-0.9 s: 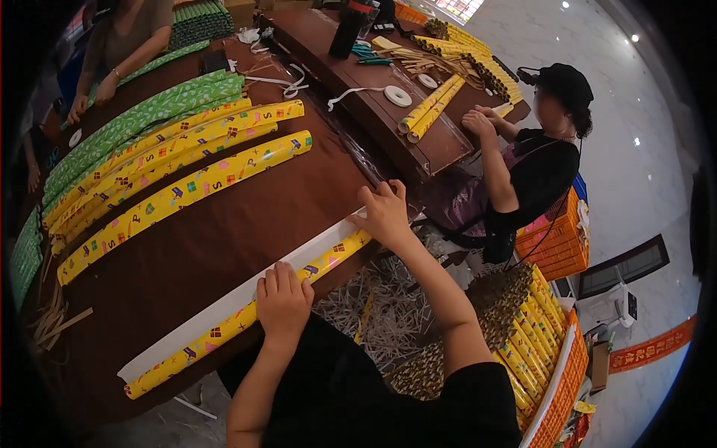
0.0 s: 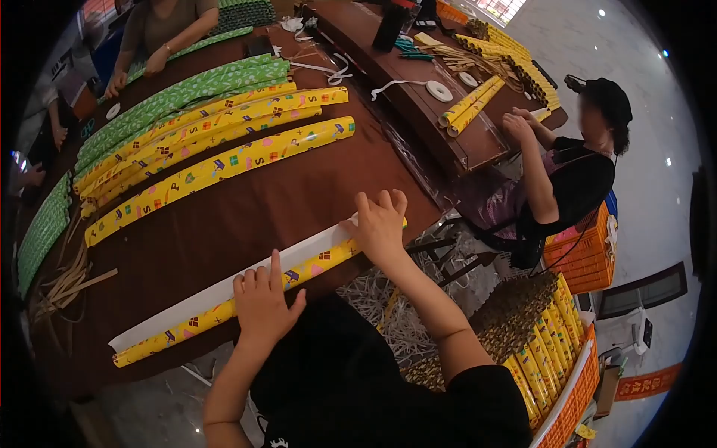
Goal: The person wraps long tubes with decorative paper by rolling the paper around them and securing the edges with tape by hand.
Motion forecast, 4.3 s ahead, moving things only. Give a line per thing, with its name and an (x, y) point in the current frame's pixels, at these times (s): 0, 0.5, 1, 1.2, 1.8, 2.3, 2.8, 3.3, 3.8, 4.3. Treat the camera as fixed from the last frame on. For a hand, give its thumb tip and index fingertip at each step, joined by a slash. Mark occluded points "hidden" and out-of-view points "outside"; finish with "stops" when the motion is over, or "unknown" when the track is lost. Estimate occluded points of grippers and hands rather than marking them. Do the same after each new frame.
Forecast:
white tape roll: hidden (365, 217) (410, 203) (406, 201) (409, 198) (411, 196) (415, 186) stops
tube in yellow patterned wrapping paper: (255, 292) (244, 296) (262, 288) (261, 289) (256, 293) (263, 290) stops
left hand: (296, 286)/(278, 258) (353, 243)/(341, 232) (354, 246)/(340, 232) (354, 246)/(339, 230) (371, 210)/(368, 200) (378, 206)/(380, 198) (385, 207)/(383, 205) stops
right hand: (346, 221)/(359, 200) (353, 221)/(366, 200) (390, 205)/(405, 184) (386, 205)/(402, 184) (388, 204)/(395, 184) (408, 203)/(411, 183) (405, 198)/(413, 185) (398, 204)/(395, 199) (397, 208)/(398, 203) (396, 208)/(399, 204)

